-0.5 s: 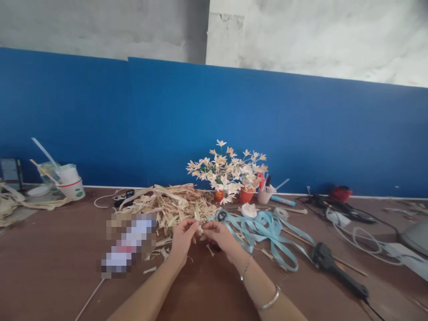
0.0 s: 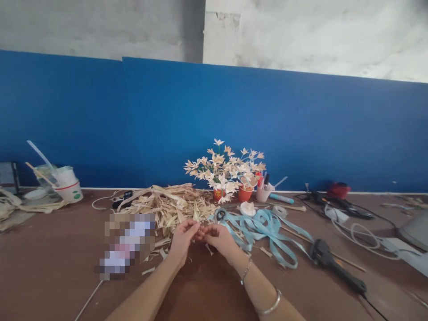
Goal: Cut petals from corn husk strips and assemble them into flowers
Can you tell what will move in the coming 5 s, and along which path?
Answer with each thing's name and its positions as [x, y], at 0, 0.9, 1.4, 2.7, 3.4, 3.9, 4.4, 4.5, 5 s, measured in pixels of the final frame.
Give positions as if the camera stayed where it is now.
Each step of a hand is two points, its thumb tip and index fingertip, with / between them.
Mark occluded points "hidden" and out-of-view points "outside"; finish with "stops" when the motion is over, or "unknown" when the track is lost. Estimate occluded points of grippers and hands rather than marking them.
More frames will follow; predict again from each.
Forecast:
left hand: [201, 224]/[199, 226] [204, 229]/[203, 233] [206, 231]/[204, 235] [204, 233]/[205, 236] [205, 231]/[206, 234] [207, 229]/[204, 233] [204, 230]/[204, 229] stops
right hand: [200, 237]/[202, 235] [208, 229]/[208, 230] [210, 230]/[207, 231] [211, 231]/[209, 233] [211, 230]/[210, 231] [212, 226]/[209, 229] [213, 229]/[211, 233] [212, 229]/[211, 233] [213, 225]/[210, 219]

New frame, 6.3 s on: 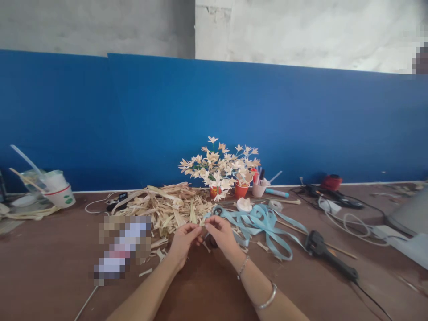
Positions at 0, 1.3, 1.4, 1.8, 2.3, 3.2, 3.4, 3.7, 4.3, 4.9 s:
black hot glue gun: [323, 253] [323, 253] [323, 253] [323, 253] [323, 253] [323, 253] [323, 253] [322, 250] [310, 243] [291, 253]
right hand: [207, 225]/[206, 227] [206, 226]/[204, 225] [208, 222]/[205, 219] [207, 221]/[206, 227] [207, 226]/[208, 228] [251, 212]/[247, 208] [307, 237]/[305, 233] [327, 259]/[320, 249] [306, 250]/[301, 240] [283, 257]/[272, 243]

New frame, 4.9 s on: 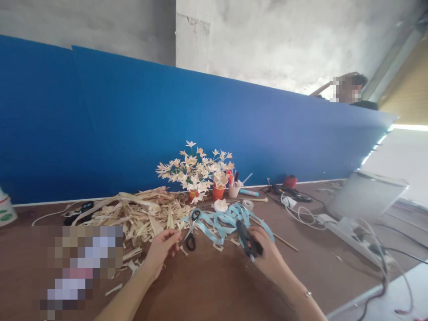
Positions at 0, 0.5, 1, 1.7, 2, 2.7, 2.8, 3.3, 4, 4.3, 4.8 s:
black hot glue gun: [249, 241] [195, 244] [189, 240] [190, 240] [190, 240] [192, 240] [192, 240] [191, 242] [194, 240] [202, 226] [280, 240]
right hand: [253, 250]/[244, 238] [203, 248]/[200, 248] [197, 243]/[196, 243] [198, 243]/[196, 242] [198, 243]/[197, 243] [198, 243]/[196, 242] [198, 243]/[196, 242] [198, 244]/[196, 243] [201, 242]/[199, 243] [199, 235]/[200, 233] [281, 250]/[280, 243]

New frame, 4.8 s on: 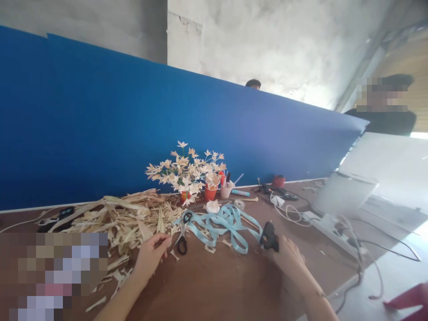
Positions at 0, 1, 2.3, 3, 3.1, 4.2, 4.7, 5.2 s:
black hot glue gun: [270, 238] [271, 248] stops
small corn husk flower: [172, 238] [163, 233] [169, 235] stops
small corn husk petal: hidden [168, 242] [171, 232] [172, 232] hidden hidden hidden hidden
left hand: [172, 237]/[171, 242] [163, 230]/[164, 233] [170, 235]/[170, 239] stops
right hand: [271, 248]/[269, 241] [175, 241]/[169, 242] [176, 231]/[172, 233] [174, 234]/[171, 233] [177, 229]/[175, 224] [178, 229]/[178, 235] [178, 228]/[177, 234] [179, 228]/[176, 225]

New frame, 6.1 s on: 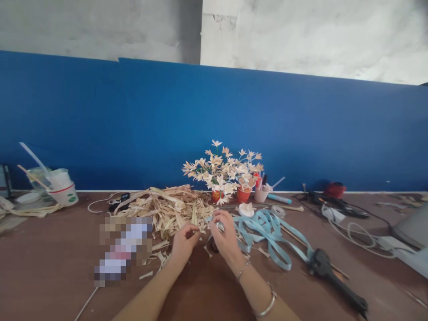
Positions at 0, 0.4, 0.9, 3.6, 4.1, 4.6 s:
black hot glue gun: [329, 274] [329, 274] [329, 274] [315, 241] [217, 244] [217, 244]
right hand: [213, 225]/[210, 224] [209, 227]/[208, 234] [208, 228]/[206, 232] [295, 241]/[293, 234] [219, 247]/[217, 244] [219, 247]/[217, 244]

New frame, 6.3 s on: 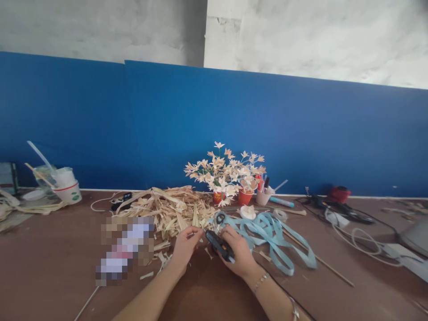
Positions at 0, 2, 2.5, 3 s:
black hot glue gun: [220, 246] [311, 263] [330, 277] [330, 277]
right hand: [220, 249]/[221, 248] [299, 253]/[300, 258] [204, 238]/[204, 241] [210, 231]/[207, 233]

